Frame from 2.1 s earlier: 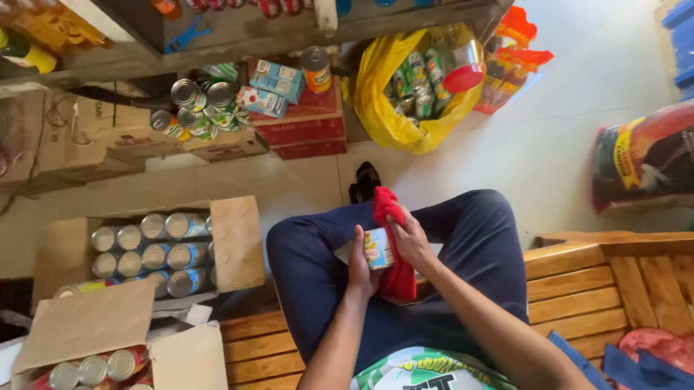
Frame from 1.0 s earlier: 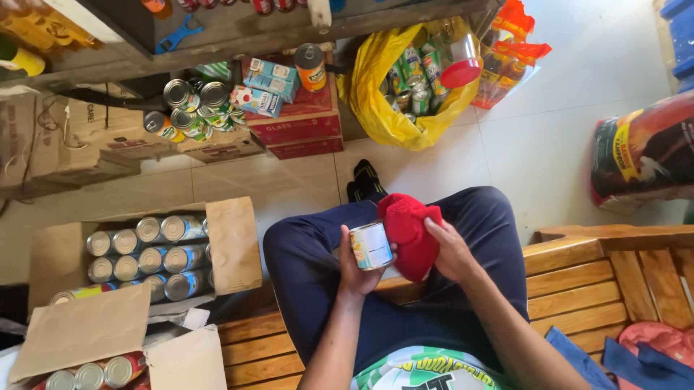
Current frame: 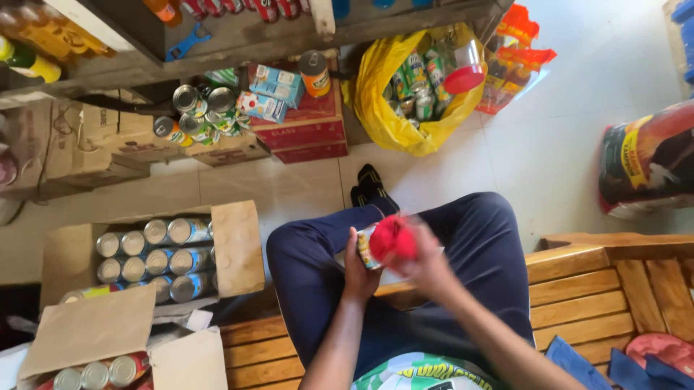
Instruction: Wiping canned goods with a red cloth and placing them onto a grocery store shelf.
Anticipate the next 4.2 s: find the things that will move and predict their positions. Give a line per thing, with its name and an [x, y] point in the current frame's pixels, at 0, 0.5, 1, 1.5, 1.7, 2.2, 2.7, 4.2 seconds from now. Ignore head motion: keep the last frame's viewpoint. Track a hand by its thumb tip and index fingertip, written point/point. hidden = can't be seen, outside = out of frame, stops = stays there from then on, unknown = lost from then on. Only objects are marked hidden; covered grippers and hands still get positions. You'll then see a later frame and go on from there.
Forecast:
left hand: [352, 227]/[375, 223] [353, 227]/[370, 231] [353, 231]/[370, 231] [353, 231]/[369, 228] [350, 226]/[372, 225] [357, 229]/[373, 227] [354, 228]/[375, 234] [370, 225]/[367, 213]
right hand: [387, 261]/[396, 221] [380, 255]/[382, 221] [384, 225]/[383, 223] [392, 225]/[387, 220] [381, 249]/[387, 227] [388, 237]/[402, 214] [381, 222]/[379, 217] [385, 245]/[390, 210]

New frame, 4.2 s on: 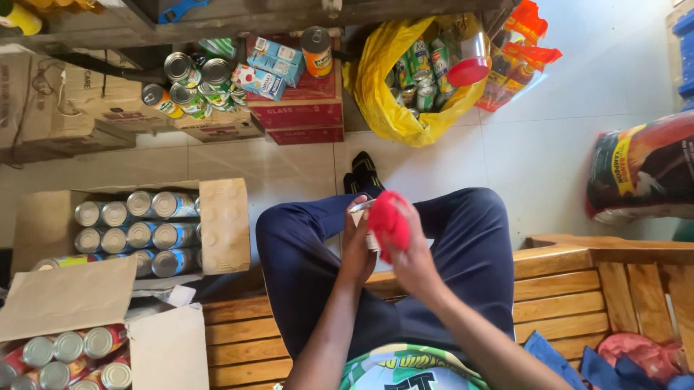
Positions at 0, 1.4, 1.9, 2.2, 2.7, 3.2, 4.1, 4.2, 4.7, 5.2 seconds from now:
small can with light blue and white label: [365, 221] [399, 222] [413, 161] [406, 75] [380, 54] [385, 56] [373, 56] [386, 56] [367, 47] [376, 48]
red cloth: [389, 222] [429, 205] [452, 173] [428, 101] [402, 43] [407, 53] [398, 50] [408, 48] [389, 51] [430, 27]
left hand: [365, 212]/[361, 200] [379, 209]/[395, 210] [418, 159]/[422, 140] [402, 69]/[407, 60] [374, 32]/[372, 39] [372, 31]/[374, 41] [372, 30]/[363, 41] [372, 38]/[379, 43] [370, 15]/[364, 38] [397, 63]/[369, 30]
right hand: [380, 232]/[387, 197] [429, 203]/[420, 192] [444, 186]/[456, 153] [427, 106]/[433, 80] [393, 48]/[403, 29] [411, 42]/[403, 49] [394, 54]/[391, 55] [410, 38]/[398, 47] [384, 70]/[398, 36] [423, 20]/[427, 12]

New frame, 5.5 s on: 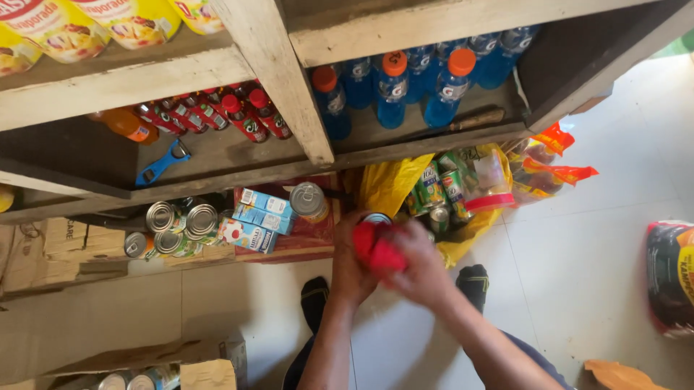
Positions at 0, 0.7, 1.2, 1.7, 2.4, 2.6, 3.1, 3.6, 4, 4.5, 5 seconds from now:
small can with light blue and white label: [374, 229] [383, 228] [375, 240] [374, 236] [378, 234] [368, 229] [383, 237] [371, 229] [361, 230] stops
red cloth: [378, 247] [383, 253] [394, 232] [392, 235] [395, 234] [397, 246] [427, 217] [435, 216] [417, 231] [384, 255] [385, 256]
left hand: [395, 253]/[371, 213] [399, 249]/[378, 216] [394, 253]/[377, 213] [390, 252]/[376, 211] [392, 249]/[382, 208] [380, 242]/[365, 208] [396, 250]/[375, 216] [400, 241]/[361, 210] [330, 216]/[341, 198] [335, 221]/[352, 207] [337, 221]/[353, 206]
right hand: [378, 271]/[378, 242] [373, 264]/[377, 251] [396, 244]/[395, 229] [391, 252]/[392, 230] [394, 249]/[392, 229] [397, 246]/[395, 243] [416, 214]/[420, 211] [429, 203]/[432, 201] [407, 225]/[413, 214] [377, 269]/[377, 235] [389, 267]/[379, 233]

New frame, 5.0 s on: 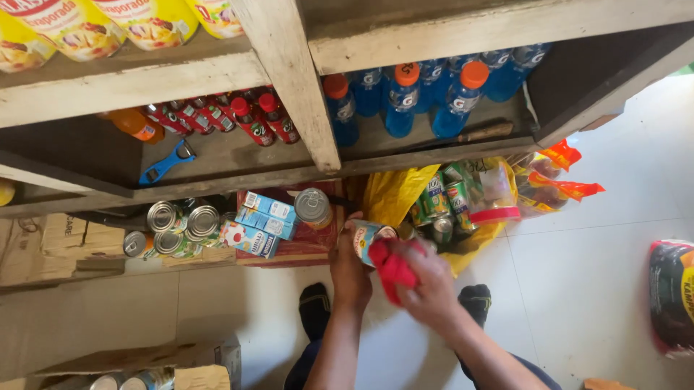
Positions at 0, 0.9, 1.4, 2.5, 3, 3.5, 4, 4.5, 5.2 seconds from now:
red cloth: [394, 266] [429, 246] [402, 263] [417, 252] [413, 258] [441, 244] [427, 244] [413, 258] [406, 257]
left hand: [345, 228]/[361, 214] [333, 220]/[354, 212] [340, 218]/[350, 210] [363, 220]/[369, 213] [360, 222]/[367, 214] [341, 223]/[365, 215] [342, 217]/[365, 212] [363, 220]/[367, 215] [362, 222]/[367, 218]
right hand: [398, 278]/[388, 243] [420, 242]/[423, 241] [392, 266]/[396, 251] [407, 256]/[418, 241] [403, 268]/[414, 243] [434, 227]/[442, 226] [417, 235]/[430, 216] [408, 252]/[410, 244] [391, 268]/[398, 242]

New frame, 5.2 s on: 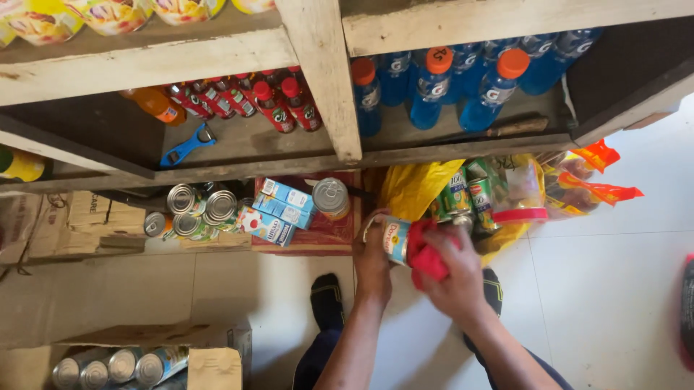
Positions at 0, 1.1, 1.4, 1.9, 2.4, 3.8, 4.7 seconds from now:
small can with light blue and white label: [390, 239] [399, 233] [414, 235] [404, 242] [410, 242] [399, 228] [406, 225]
red cloth: [427, 252] [446, 233] [452, 230] [434, 241] [438, 244] [414, 255] [410, 254]
left hand: [382, 214]/[388, 210] [373, 213]/[380, 210] [392, 218]/[396, 220] [393, 223]/[408, 221] [399, 209]/[385, 213] [397, 201]/[376, 200] [384, 209]/[383, 211]
right hand: [411, 263]/[420, 236] [438, 236]/[450, 216] [454, 216]/[452, 213] [419, 250]/[438, 228] [436, 239]/[436, 230] [402, 266]/[415, 243] [399, 269]/[406, 241]

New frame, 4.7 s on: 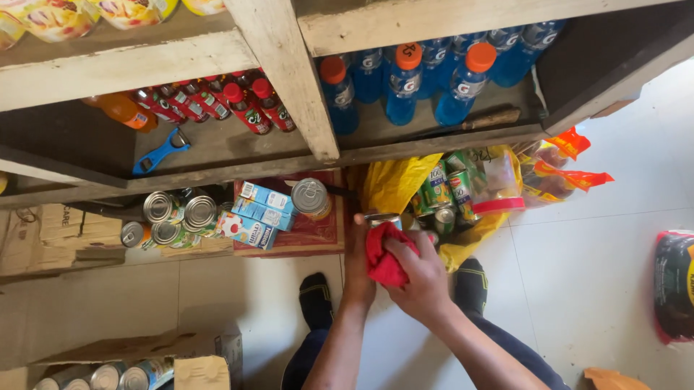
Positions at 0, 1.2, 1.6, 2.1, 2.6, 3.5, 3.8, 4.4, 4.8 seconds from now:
small can with light blue and white label: [383, 224] [390, 244] [377, 236] [378, 240] [382, 240] [383, 238] [381, 234] [384, 238] [387, 239]
red cloth: [387, 253] [421, 238] [398, 248] [399, 249] [411, 240] [414, 240] [411, 237] [408, 240] [412, 235]
left hand: [358, 210]/[360, 211] [362, 217]/[391, 216] [370, 212]/[366, 214] [362, 216]/[368, 215] [360, 214]/[379, 213] [349, 216]/[378, 212] [354, 209]/[360, 206] [368, 202]/[368, 206] [368, 208]/[370, 211]
right hand: [378, 269]/[382, 241] [414, 218]/[416, 217] [388, 254]/[400, 234] [393, 245]/[397, 235] [403, 231]/[410, 226] [407, 220]/[412, 219] [404, 228]/[411, 223] [406, 233]/[407, 223] [410, 227]/[411, 226]

